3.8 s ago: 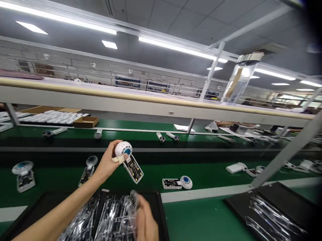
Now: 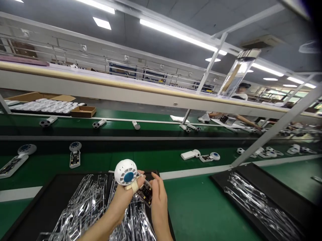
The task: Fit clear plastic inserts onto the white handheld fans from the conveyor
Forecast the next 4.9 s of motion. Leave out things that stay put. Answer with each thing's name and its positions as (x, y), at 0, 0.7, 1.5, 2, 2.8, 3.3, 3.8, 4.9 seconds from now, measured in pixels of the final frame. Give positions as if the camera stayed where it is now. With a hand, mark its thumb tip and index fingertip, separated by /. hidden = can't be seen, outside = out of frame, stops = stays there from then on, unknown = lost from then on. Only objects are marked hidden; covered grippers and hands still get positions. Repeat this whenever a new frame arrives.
white football-pattern handheld fan: (133, 182) (127, 152) (102, 157) stops
white football-pattern handheld fan: (190, 155) (190, 155) (190, 155) (190, 155) (190, 155) (162, 155) (162, 154) (139, 182)
clear plastic insert: (144, 189) (129, 159) (102, 162) stops
clear plastic insert: hidden hidden (138, 190) (130, 177) hidden hidden hidden hidden
clear plastic insert: hidden hidden hidden hidden (154, 196) (160, 188) (165, 180) (149, 185)
left hand: (145, 178)/(142, 173) (126, 151)/(124, 152) (134, 195)/(135, 194) (128, 177)/(127, 181) (144, 173)/(143, 170) (167, 161)/(165, 151) (155, 147)/(155, 147) (151, 181)/(146, 172)
right hand: (154, 180)/(148, 176) (143, 184)/(141, 177) (147, 195)/(147, 188) (135, 229)/(135, 211) (149, 191)/(152, 199) unknown

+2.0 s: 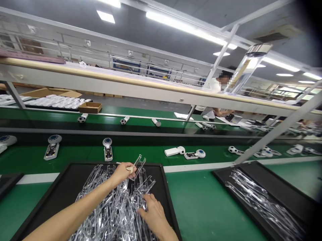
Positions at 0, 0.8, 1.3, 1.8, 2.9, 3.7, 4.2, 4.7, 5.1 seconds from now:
white football-pattern handheld fan: (175, 151) (175, 151) (166, 150) (165, 149) (146, 170) (119, 145) (105, 146) stops
white football-pattern handheld fan: (195, 155) (195, 155) (195, 155) (195, 155) (195, 155) (195, 155) (168, 152) (174, 147) (166, 161)
clear plastic insert: hidden (159, 186) (164, 179) (169, 172) (155, 175) (117, 152) (104, 151) stops
clear plastic insert: hidden hidden hidden hidden hidden (156, 177) (164, 174) (174, 171) (162, 172)
left hand: (136, 167)/(135, 171) (150, 165)/(149, 162) (171, 155)/(170, 146) (160, 141)/(160, 141) (159, 169)/(153, 162) (130, 139)/(123, 136) (162, 164)/(162, 154) (165, 144)/(159, 138) (163, 151)/(155, 151)
right hand: (143, 211)/(142, 197) (155, 180)/(157, 188) unknown

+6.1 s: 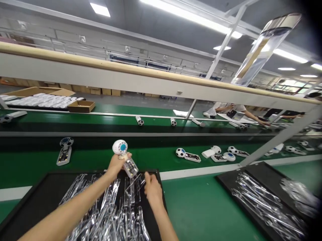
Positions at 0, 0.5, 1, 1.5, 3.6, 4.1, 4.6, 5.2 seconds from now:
white football-pattern handheld fan: (125, 158) (114, 155) stops
white football-pattern handheld fan: (188, 155) (188, 155) (192, 157) (200, 162) (17, 156) stops
white football-pattern handheld fan: (211, 152) (211, 152) (211, 152) (211, 152) (211, 152) (176, 154) (187, 157) (163, 172)
clear plastic insert: (130, 167) (113, 160) stops
clear plastic insert: hidden (147, 180) hidden hidden (12, 162) stops
clear plastic insert: hidden hidden hidden hidden (145, 185) (161, 179) (184, 171) (165, 184)
left hand: (130, 154)/(128, 154) (122, 144)/(117, 137) (177, 151)/(171, 155) (176, 148)/(168, 144) (142, 145)/(138, 140) (182, 157)/(177, 148) (163, 142)/(165, 144) (143, 152)/(149, 150)
right hand: (146, 171)/(145, 180) (145, 179)/(148, 174) unknown

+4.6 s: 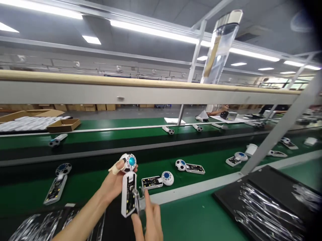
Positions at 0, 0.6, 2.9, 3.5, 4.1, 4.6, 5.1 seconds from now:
white football-pattern handheld fan: (129, 183) hidden outside stops
white football-pattern handheld fan: (157, 180) (157, 180) (75, 175) outside outside (25, 168) outside
white football-pattern handheld fan: (190, 167) (190, 167) (190, 167) (190, 167) (190, 167) (190, 167) (99, 181)
clear plastic insert: (138, 202) outside hidden hidden hidden hidden hidden
clear plastic insert: hidden hidden (82, 234) (80, 217) (95, 218) (80, 178) hidden
clear plastic insert: hidden hidden hidden hidden hidden (94, 228) (86, 220)
left hand: (125, 159)/(131, 161) (63, 184)/(85, 177) (96, 160)/(91, 153) (71, 181)/(78, 174) (86, 204)/(91, 192) (85, 163)/(83, 165) (103, 172)/(100, 173)
right hand: (138, 212)/(148, 190) (88, 239)/(107, 201) (90, 228)/(94, 209) (79, 224)/(96, 192) (119, 195)/(107, 211) (101, 224)/(105, 223) (97, 217)/(96, 208)

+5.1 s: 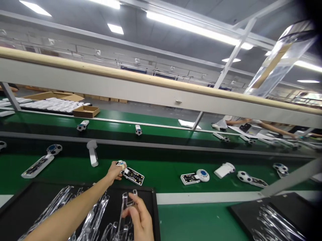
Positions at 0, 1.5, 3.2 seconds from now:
white football-pattern handheld fan: (129, 173) hidden (91, 171)
white football-pattern handheld fan: (195, 177) (195, 177) (156, 184)
clear plastic insert: (128, 206) (152, 215) (92, 178)
left hand: (128, 164)/(123, 164) (152, 193)/(148, 183) (159, 165)/(155, 158)
right hand: (134, 206)/(129, 197) (168, 194)/(153, 197) unknown

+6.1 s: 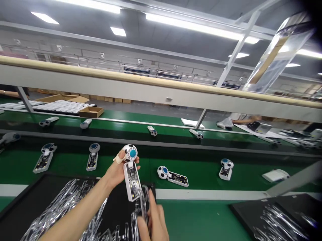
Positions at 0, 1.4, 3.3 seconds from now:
white football-pattern handheld fan: (131, 171) (123, 171) (18, 163)
white football-pattern handheld fan: (173, 176) (173, 176) (89, 170)
clear plastic insert: (144, 203) (130, 182) (20, 170)
left hand: (125, 149)/(134, 154) (129, 166)/(128, 166) (114, 166)/(101, 158)
right hand: (143, 211)/(149, 189) (151, 199)/(145, 207) unknown

